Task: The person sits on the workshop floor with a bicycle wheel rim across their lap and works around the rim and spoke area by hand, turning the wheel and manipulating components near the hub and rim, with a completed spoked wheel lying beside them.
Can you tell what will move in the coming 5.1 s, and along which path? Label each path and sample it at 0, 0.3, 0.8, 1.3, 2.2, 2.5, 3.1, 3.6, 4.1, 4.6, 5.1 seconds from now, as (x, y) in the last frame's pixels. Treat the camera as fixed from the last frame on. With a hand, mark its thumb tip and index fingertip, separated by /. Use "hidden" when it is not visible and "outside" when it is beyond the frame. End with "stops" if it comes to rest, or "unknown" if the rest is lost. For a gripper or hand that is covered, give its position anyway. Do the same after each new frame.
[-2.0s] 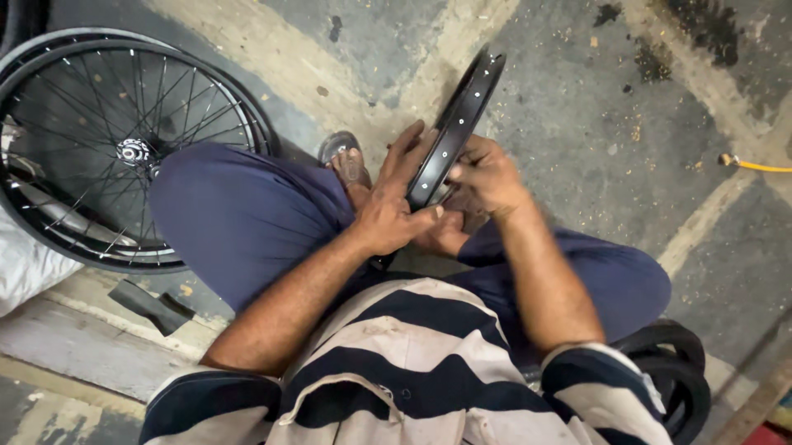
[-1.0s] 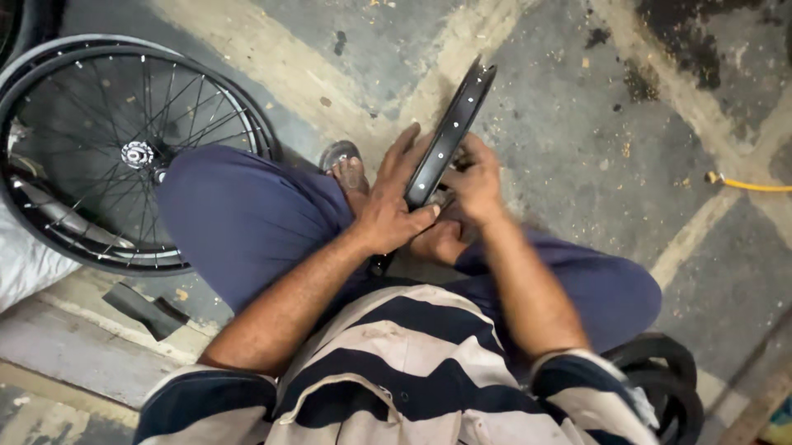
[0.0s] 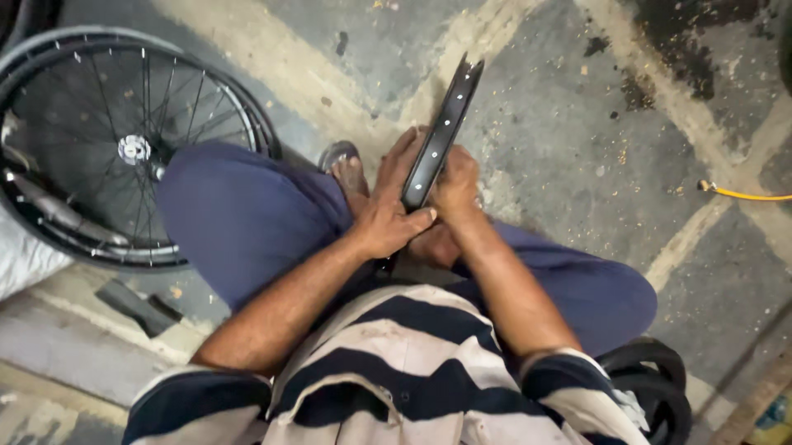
black spoked bicycle wheel rim: (434, 153) (414, 152) (408, 146) (414, 150) (421, 146) (435, 159) (432, 159) (426, 159) (423, 173) (428, 168) (426, 166)
left hand: (430, 216)/(419, 137) (415, 212)/(398, 130) (410, 207)/(390, 130) (413, 207)/(395, 130) (420, 209)/(402, 132) (426, 223)/(420, 144) (421, 222)/(417, 145) (418, 218)/(408, 144) (453, 165)/(443, 97) (419, 231)/(410, 159) (417, 233)/(406, 158)
right hand: (430, 163)/(432, 141) (426, 173)/(408, 156) (432, 156)/(428, 142) (423, 166)/(416, 142) (430, 165)/(438, 152) (461, 169)/(441, 159) (434, 170)/(425, 142) (431, 173)/(431, 149) (453, 157)/(447, 149) (445, 159)/(432, 157) (431, 183)/(448, 186)

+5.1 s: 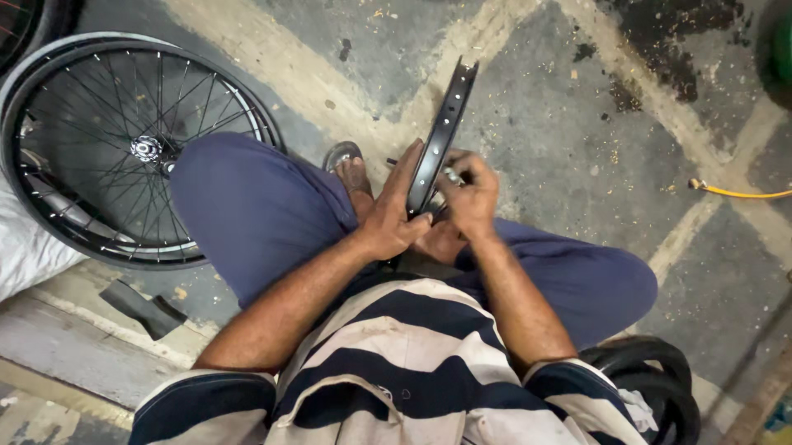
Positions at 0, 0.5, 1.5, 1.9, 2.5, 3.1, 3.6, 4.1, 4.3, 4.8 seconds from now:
black spoked bicycle wheel rim: (434, 155) (438, 157) (449, 166) (447, 164) (443, 159) (445, 166) (455, 164) (445, 163) stops
small metal spoke wrench: (453, 177) hidden hidden hidden (468, 151) hidden hidden (493, 137) (488, 144) (475, 161)
left hand: (427, 218)/(416, 145) (434, 220)/(421, 151) (442, 226)/(430, 158) (428, 228)/(411, 169) (438, 194)/(424, 139) (439, 209)/(424, 155) (446, 210)/(435, 154) (431, 223)/(424, 154) (443, 220)/(438, 145) (440, 219)/(429, 145)
right hand: (439, 173)/(455, 174) (445, 172)/(443, 158) (468, 170)/(449, 153) (457, 160)/(463, 151) (472, 158)/(475, 150) (452, 161)/(457, 139) (482, 156)/(484, 144) (499, 155)/(499, 148) (454, 172)/(455, 167) (463, 164)/(453, 159)

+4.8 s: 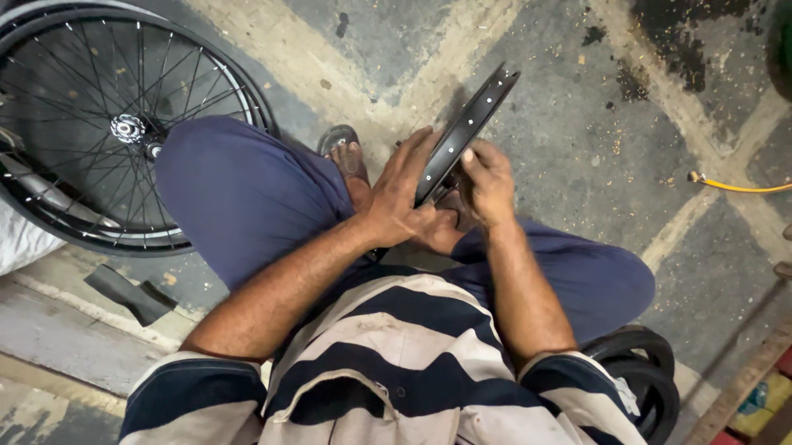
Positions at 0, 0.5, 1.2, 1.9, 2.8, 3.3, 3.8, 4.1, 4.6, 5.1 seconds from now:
small metal spoke wrench: (478, 150) (464, 167) hidden hidden hidden hidden hidden hidden hidden hidden
right hand: (465, 153)/(455, 147) (454, 167)/(459, 155) (441, 182)/(432, 169) (448, 151)/(456, 150) (448, 173)/(439, 152) (450, 173)/(448, 146) (462, 171)/(463, 159) (457, 181)/(449, 152) (444, 161)/(451, 135) (446, 171)/(447, 150)

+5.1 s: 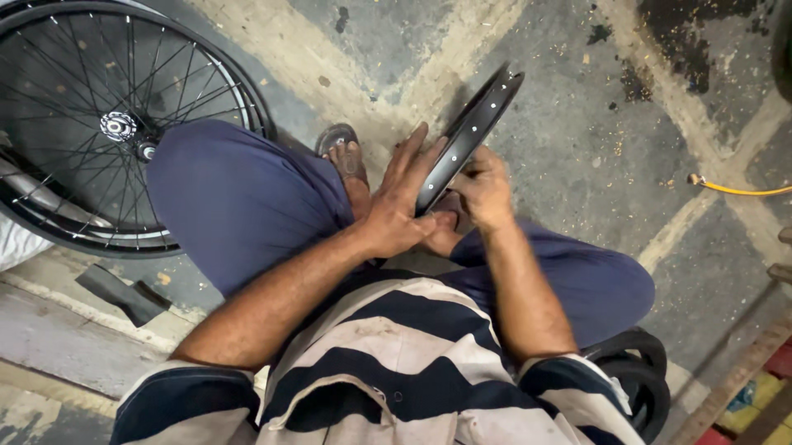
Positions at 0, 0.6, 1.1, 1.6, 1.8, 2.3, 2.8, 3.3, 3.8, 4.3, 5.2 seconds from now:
black spoked bicycle wheel rim: (454, 156) (442, 157) (439, 149) (427, 150) (431, 147) (425, 149) (424, 140) (435, 147) (440, 143) stops
left hand: (444, 218)/(436, 141) (408, 239)/(399, 174) (434, 196)/(430, 123) (439, 182)/(425, 114) (438, 178)/(424, 109) (430, 168)/(414, 97) (430, 162)/(412, 96) (445, 195)/(434, 122) (444, 187)/(431, 115) (441, 187)/(430, 115) (444, 191)/(433, 121)
right hand: (446, 176)/(448, 155) (469, 136)/(465, 132) (457, 139)/(446, 129) (432, 158)/(438, 140) (444, 140)/(442, 115) (409, 147)/(399, 135) (427, 130)/(425, 106) (452, 154)/(453, 136) (432, 165)/(426, 146) (444, 157)/(428, 147) (460, 159)/(443, 140)

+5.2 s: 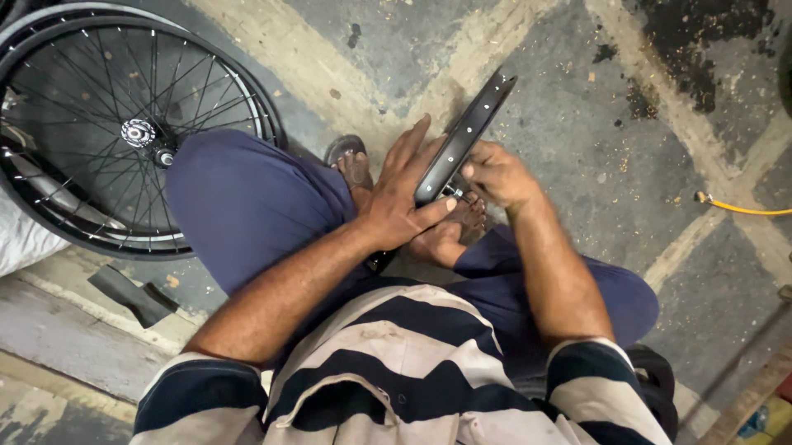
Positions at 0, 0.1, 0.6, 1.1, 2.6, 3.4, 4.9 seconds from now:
left hand: (450, 205)/(440, 137) (450, 203)/(439, 135) (454, 210)/(446, 140) (450, 203)/(440, 134) (437, 238)/(418, 155) (438, 237)/(433, 151) (431, 234)/(435, 156)
right hand: (467, 174)/(450, 155) (445, 179)/(451, 149) (440, 165)/(446, 139) (456, 169)/(464, 150) (447, 167)/(454, 162) (440, 185)/(428, 162) (449, 192)/(432, 169)

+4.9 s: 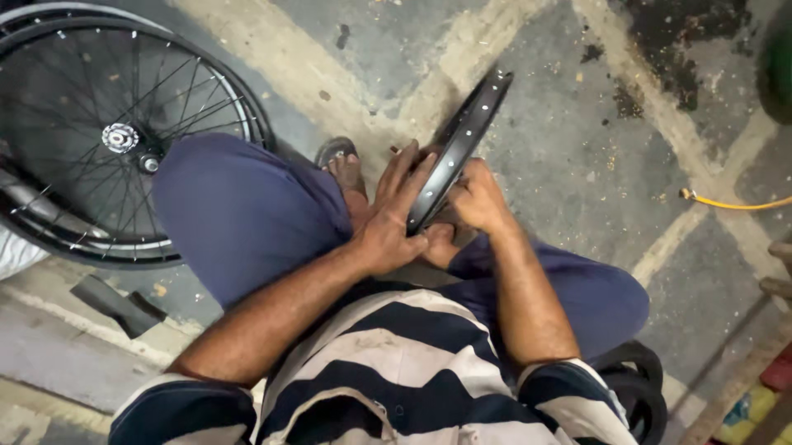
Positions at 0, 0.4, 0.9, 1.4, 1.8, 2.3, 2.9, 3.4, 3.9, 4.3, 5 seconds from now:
right hand: (439, 192)/(423, 170) (452, 176)/(435, 155) (458, 171)/(470, 171) (443, 187)/(440, 157) (447, 181)/(434, 147) (442, 178)/(435, 158) (447, 173)/(451, 159) (448, 170)/(450, 153) (471, 175)/(452, 151) (453, 172)/(467, 170) (455, 166)/(466, 160)

